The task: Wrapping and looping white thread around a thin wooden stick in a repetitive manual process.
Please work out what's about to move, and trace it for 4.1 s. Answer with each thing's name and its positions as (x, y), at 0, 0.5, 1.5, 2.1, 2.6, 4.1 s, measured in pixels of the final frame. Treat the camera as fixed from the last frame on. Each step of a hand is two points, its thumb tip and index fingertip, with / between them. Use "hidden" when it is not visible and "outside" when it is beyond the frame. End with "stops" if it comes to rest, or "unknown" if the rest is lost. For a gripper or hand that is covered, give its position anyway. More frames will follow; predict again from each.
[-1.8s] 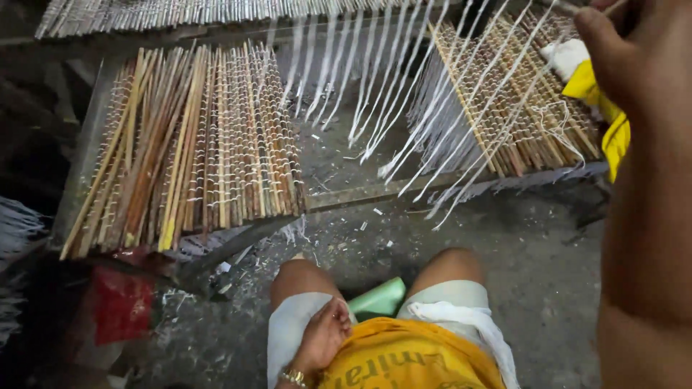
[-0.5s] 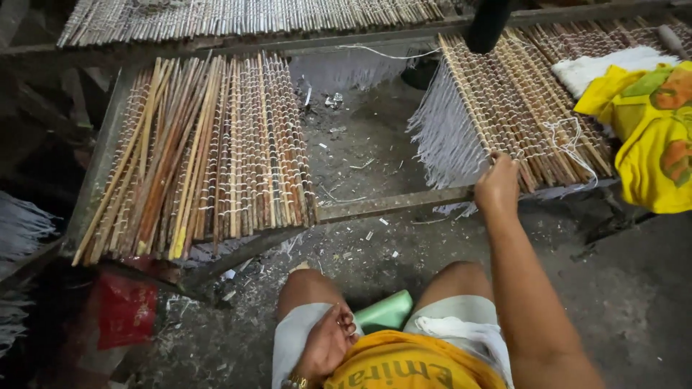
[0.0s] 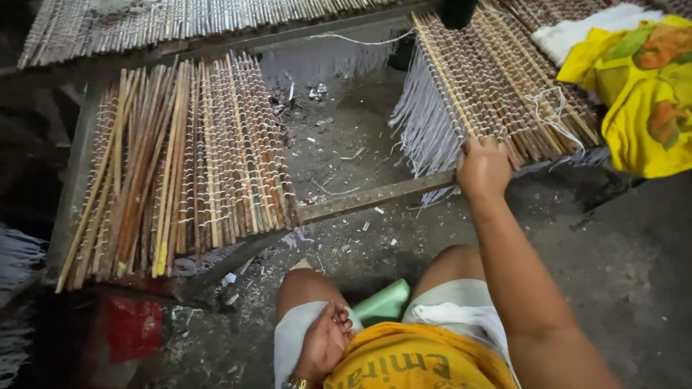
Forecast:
wooden stick with hanging white threads: (442, 82) (454, 94) stops
bundle of white threads: hidden hidden hidden (273, 355) (237, 351) (207, 346)
left hand: (331, 301)/(340, 308) (327, 306)/(334, 310) (382, 333)/(356, 289) (276, 356)/(272, 326) (234, 345)/(238, 327) (181, 332)/(184, 323)
right hand: (463, 155)/(469, 150) (454, 189)/(458, 181) (363, 309)/(359, 309) (190, 273)/(189, 250) (302, 292)/(288, 280) (470, 278)/(456, 266)

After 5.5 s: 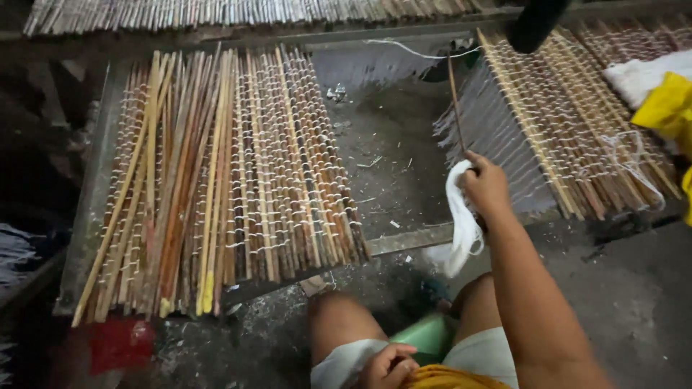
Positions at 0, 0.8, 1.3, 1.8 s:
bundle of white threads: (463, 216) (434, 227) (429, 225) (444, 224)
thin wooden stick: (461, 140) (437, 166) (439, 174) (448, 158)
left hand: (409, 361)/(415, 352) (392, 364)/(391, 350) (381, 298)/(355, 299) (406, 356)/(385, 354)
right hand: (471, 177)/(463, 155) (444, 188)/(434, 164) (438, 182)/(432, 166) (451, 181)/(444, 163)

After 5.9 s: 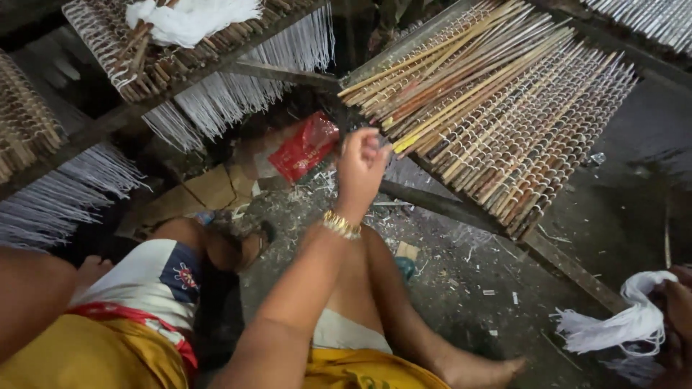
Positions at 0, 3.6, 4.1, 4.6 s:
bundle of white threads: (622, 321) (577, 328) stops
brown stick with yellow tip: (481, 92) (372, 282) (403, 292) (499, 374)
left hand: (391, 150)/(381, 139) (291, 172)/(312, 168) (299, 178)/(305, 182) (306, 170)/(313, 170)

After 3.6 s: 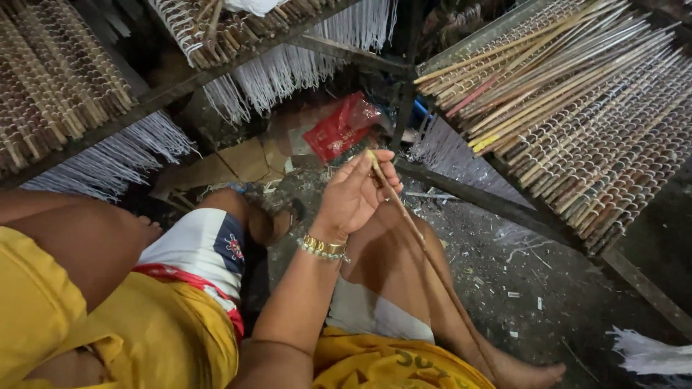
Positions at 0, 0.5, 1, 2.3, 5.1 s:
brown stick with yellow tip: (438, 276) (455, 286) (564, 381) (612, 122) hidden
light wooden stick with yellow tip: (573, 92) (573, 92) (573, 92) (573, 86) (454, 276)
left hand: (367, 155)/(387, 154) (359, 161)/(364, 165) (366, 154)/(372, 153) (478, 142)/(476, 144) (369, 165)/(381, 164)

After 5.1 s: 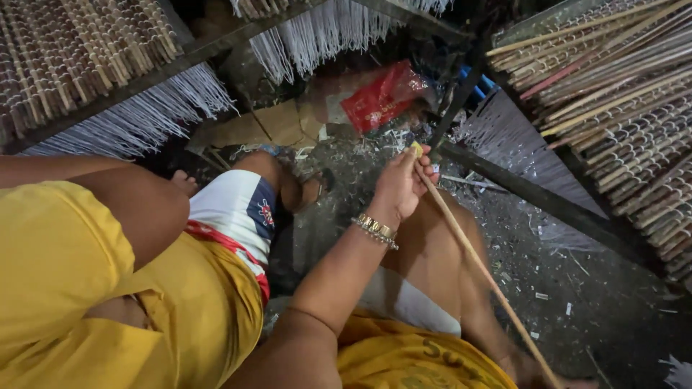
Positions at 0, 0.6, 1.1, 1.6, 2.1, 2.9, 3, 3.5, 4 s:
bundle of white threads: (679, 373) (679, 373) (679, 373) (679, 373) (685, 374) (538, 365) (537, 381) (564, 359) (569, 348)
thin wooden stick: hidden hidden hidden hidden outside (603, 330) (585, 332) outside (668, 349)
light wooden stick with yellow tip: (492, 281) (484, 272) (493, 285) outside outside stops
left hand: (414, 147)/(427, 148) (429, 145)/(449, 137) (390, 138)/(393, 143) (412, 198)/(425, 193) (428, 196)/(423, 196) (553, 181)/(599, 153) (567, 233)/(592, 251) (585, 261)/(597, 228) outside

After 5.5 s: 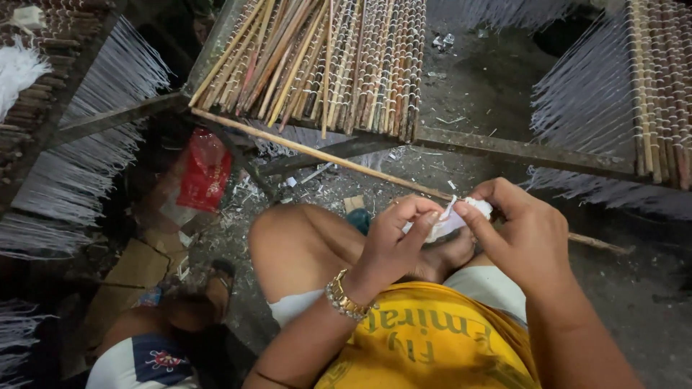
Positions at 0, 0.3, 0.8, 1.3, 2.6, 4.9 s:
left hand: (431, 214)/(441, 216) (395, 192)/(408, 198) (368, 181)/(379, 183) (362, 182)/(382, 187) (422, 212)/(423, 195) (488, 192)/(496, 190)

